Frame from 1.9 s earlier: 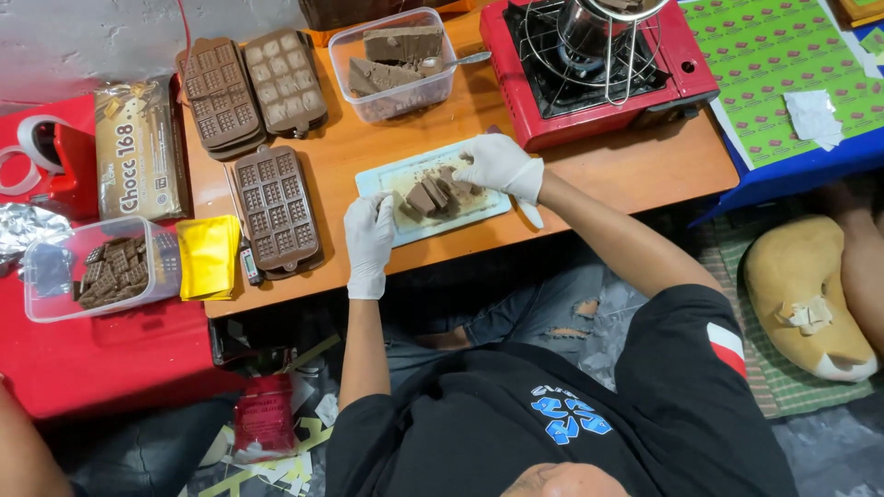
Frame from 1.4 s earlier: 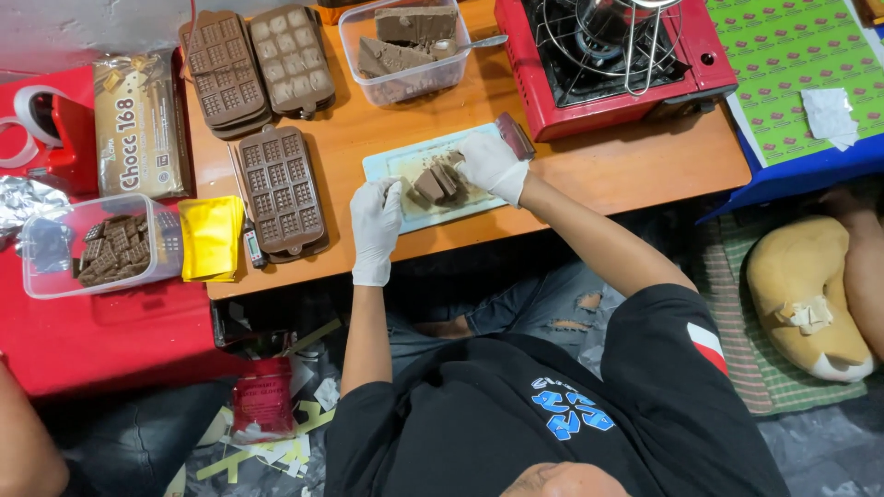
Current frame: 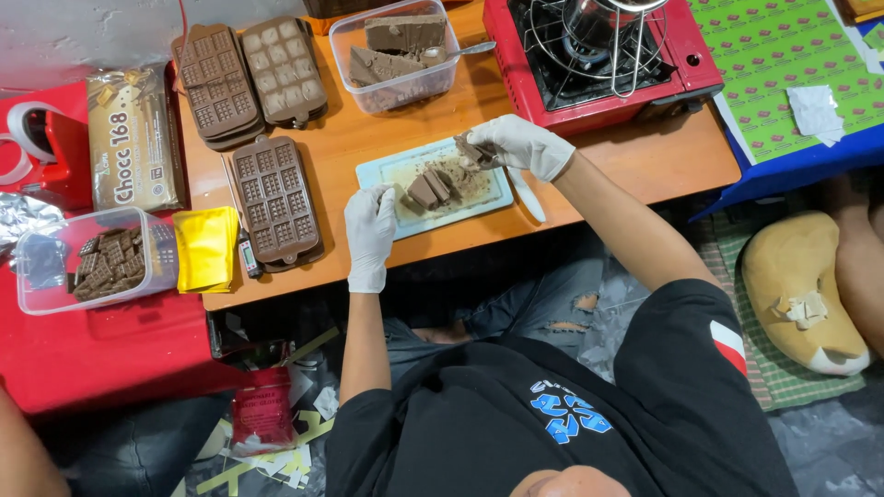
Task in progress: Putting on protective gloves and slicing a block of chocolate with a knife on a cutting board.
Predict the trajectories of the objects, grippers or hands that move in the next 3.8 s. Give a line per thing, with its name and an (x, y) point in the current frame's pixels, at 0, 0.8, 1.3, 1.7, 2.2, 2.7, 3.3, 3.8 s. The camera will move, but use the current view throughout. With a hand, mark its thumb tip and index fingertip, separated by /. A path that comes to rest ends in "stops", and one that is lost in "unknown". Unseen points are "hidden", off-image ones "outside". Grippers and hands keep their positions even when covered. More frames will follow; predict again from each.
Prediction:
bunch of chocolate slices: (438, 184) (438, 184) (438, 184) (438, 184) (438, 184) (438, 182) (461, 168) (452, 168)
left hand: (391, 191)/(396, 193) (390, 186)/(395, 185) (388, 187)/(393, 186) (392, 190)/(394, 185) (408, 196)/(396, 185) (403, 195)/(393, 185) stops

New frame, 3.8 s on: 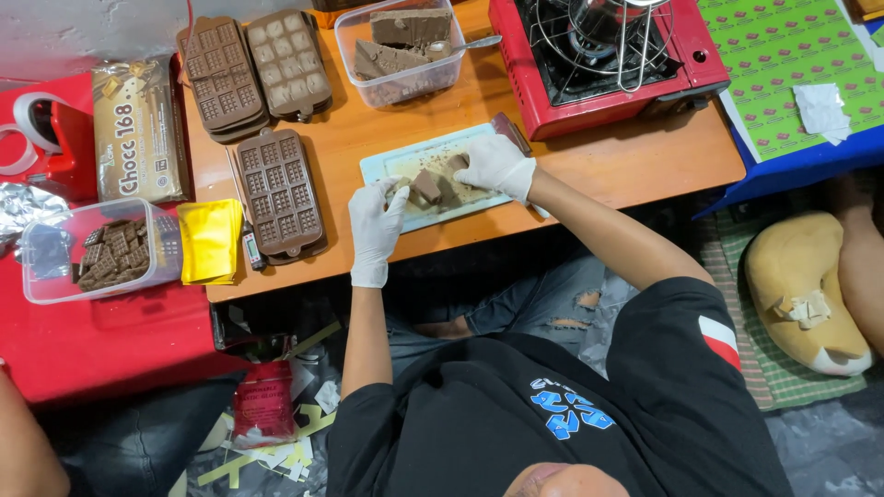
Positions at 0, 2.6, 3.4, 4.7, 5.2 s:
bunch of thin chocolate slivers: hidden (461, 168) (455, 169) (506, 99) hidden
right hand: (456, 179)/(471, 172) (527, 19)/(530, 14) (456, 179)/(467, 171) (483, 88)/(488, 97) unknown

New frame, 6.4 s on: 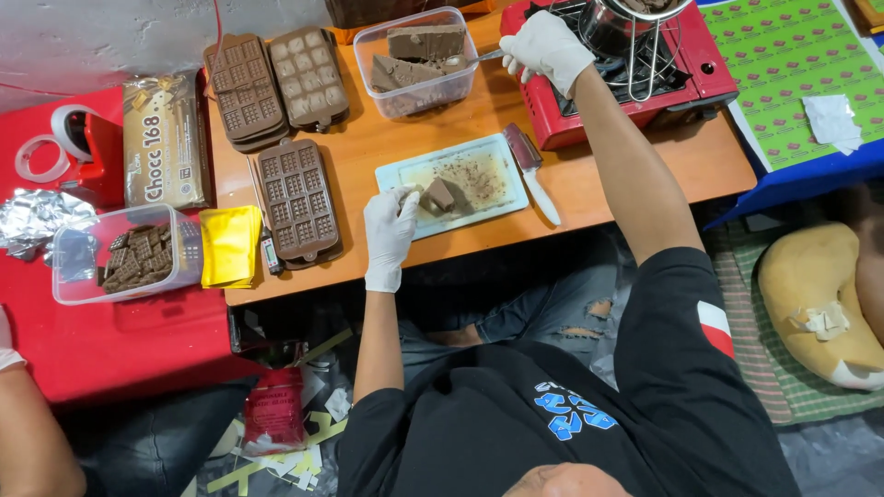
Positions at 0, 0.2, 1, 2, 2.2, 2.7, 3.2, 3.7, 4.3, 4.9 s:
white-handled knife: (530, 173) (530, 173) (530, 173) (530, 173) (530, 173) (527, 166) (518, 166) (480, 180) stops
left hand: (416, 192)/(419, 187) (416, 191)/(419, 185) (415, 192)/(420, 187) (415, 194)/(416, 185) (424, 199)/(413, 187) (459, 220)/(425, 185) (457, 216)/(428, 189) (467, 210)/(442, 183) stops
right hand: (510, 45)/(508, 68) (505, 29)/(519, 69) (502, 45)/(507, 76) (511, 41)/(529, 61) (509, 145)/(514, 151) (524, 209)/(538, 188) (533, 200)/(538, 183) (506, 206)/(493, 178) (495, 216)/(483, 191) (496, 210)/(483, 182)

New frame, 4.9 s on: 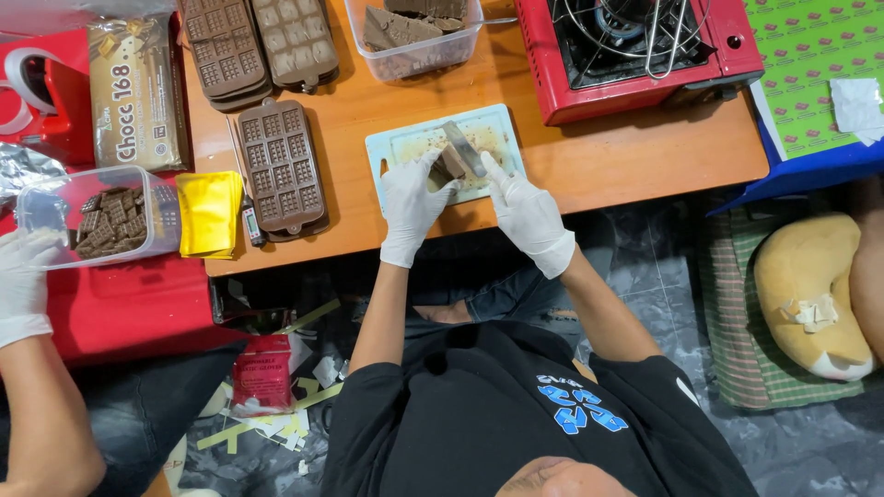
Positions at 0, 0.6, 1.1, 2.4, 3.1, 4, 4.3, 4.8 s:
white-handled knife: (472, 157) (468, 162) (464, 159) (463, 149) (469, 163) (461, 154) (458, 147) (457, 140)
right hand: (495, 189)/(483, 158) (495, 195)/(477, 166) (496, 201)/(470, 170) (500, 187)/(475, 156) (503, 201)/(479, 173) (500, 201)/(469, 171) (499, 196)/(467, 165) (494, 188)/(463, 157)

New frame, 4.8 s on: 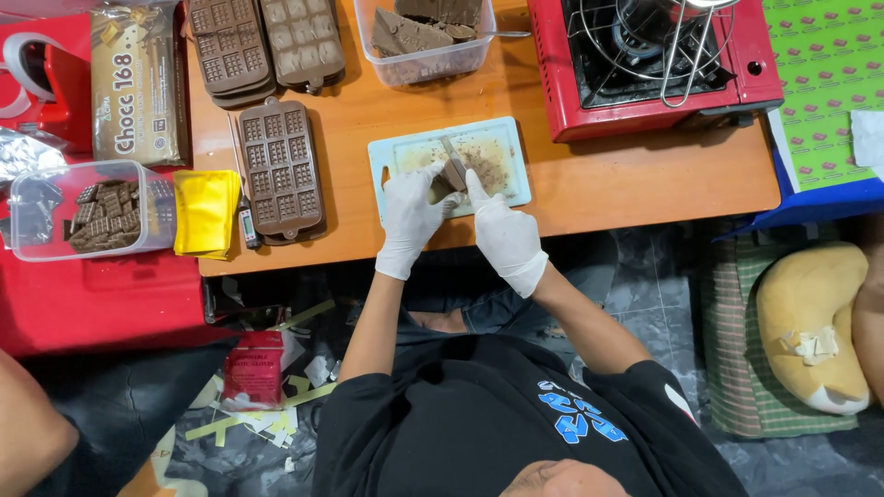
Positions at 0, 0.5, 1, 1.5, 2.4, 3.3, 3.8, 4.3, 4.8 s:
white-handled knife: (459, 163) (465, 172) (469, 176) (462, 169) (468, 177) (474, 166) (470, 177) stops
right hand: (495, 207)/(466, 174) (506, 218)/(474, 182) (508, 225)/(475, 190) (498, 211)/(470, 178) (505, 225)/(476, 189) (498, 203)/(488, 168) (498, 219)/(478, 187) stops

